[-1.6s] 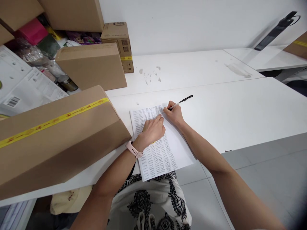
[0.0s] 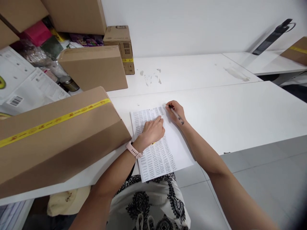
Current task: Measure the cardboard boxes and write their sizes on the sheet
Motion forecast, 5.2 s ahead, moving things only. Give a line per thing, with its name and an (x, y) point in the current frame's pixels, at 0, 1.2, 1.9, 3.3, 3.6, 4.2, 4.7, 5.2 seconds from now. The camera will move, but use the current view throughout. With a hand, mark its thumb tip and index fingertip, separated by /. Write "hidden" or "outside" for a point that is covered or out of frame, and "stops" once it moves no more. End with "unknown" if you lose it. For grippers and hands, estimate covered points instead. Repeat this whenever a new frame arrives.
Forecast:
yellow tape measure: (153, 143) outside outside (10, 188) outside (10, 128) stops
oblong cardboard box with yellow tape stripe: (62, 141) (62, 141) (62, 141) (92, 145) (94, 120) (95, 118) stops
right hand: (168, 107)/(167, 107) outside outside (143, 121)/(154, 125) (129, 98)/(139, 102) (127, 92)/(136, 95) (125, 94)/(135, 95) (127, 95)/(135, 95)

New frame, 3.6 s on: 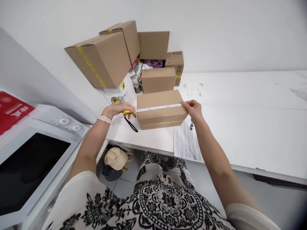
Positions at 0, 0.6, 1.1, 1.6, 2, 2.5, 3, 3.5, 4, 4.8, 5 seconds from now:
yellow tape measure: (128, 112) (129, 105) (129, 104) (129, 105) (129, 105) (129, 105) (129, 105) (130, 106) (132, 128) (136, 123) (137, 124)
left hand: (136, 113)/(136, 116) (137, 104)/(136, 109) (137, 104)/(136, 109) (137, 104)/(135, 109) (136, 105)/(135, 109) (136, 104)/(135, 109) (136, 104)/(135, 109) (139, 107)/(135, 109) (137, 133)/(137, 124) (140, 128)/(141, 122) (141, 128)/(142, 121)
right hand: (182, 102)/(186, 105) (179, 98)/(184, 100) (178, 99)/(183, 100) (178, 99)/(183, 101) (179, 100)/(183, 101) (178, 100)/(184, 101) (178, 99)/(183, 101) (177, 98)/(185, 100) (188, 120)/(191, 120) (183, 115)/(185, 116) (185, 113)/(188, 114)

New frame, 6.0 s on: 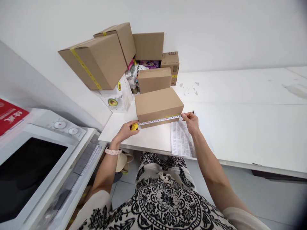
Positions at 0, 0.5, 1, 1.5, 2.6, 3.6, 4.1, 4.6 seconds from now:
yellow tape measure: (134, 127) (156, 139) (164, 113) (158, 122) (169, 125) (166, 135) (164, 133) (132, 129)
left hand: (139, 131)/(139, 122) (162, 137)/(159, 134) (165, 102)/(163, 108) (160, 111)/(158, 116) (169, 113)/(167, 118) (167, 125)/(165, 127) (165, 124)/(163, 127) (132, 124)/(129, 123)
right hand: (181, 113)/(183, 116) (168, 98)/(169, 98) (152, 89)/(155, 89) (152, 92)/(155, 94) (152, 93)/(154, 98) (155, 93)/(152, 95) (152, 94)/(152, 93) (190, 104)/(185, 106)

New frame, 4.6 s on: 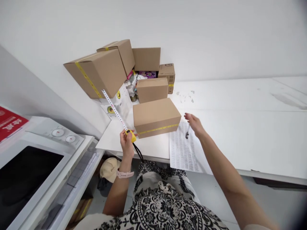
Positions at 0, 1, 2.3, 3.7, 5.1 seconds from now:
black and clear pen: (188, 131) (188, 131) (188, 131) (188, 131) (208, 116)
yellow tape measure: (131, 136) (151, 164) (176, 170) (166, 142) (155, 128)
oblong cardboard box with yellow tape stripe: (156, 118) (154, 130) (147, 107) stops
left hand: (131, 131)/(128, 130) (150, 153)/(154, 153) (179, 160)/(177, 157) (169, 148)/(168, 135) (191, 130)/(193, 129)
right hand: (186, 112)/(182, 113) (166, 104)/(161, 99) (156, 109)/(153, 113) (201, 133)/(200, 134) (201, 120)/(200, 123)

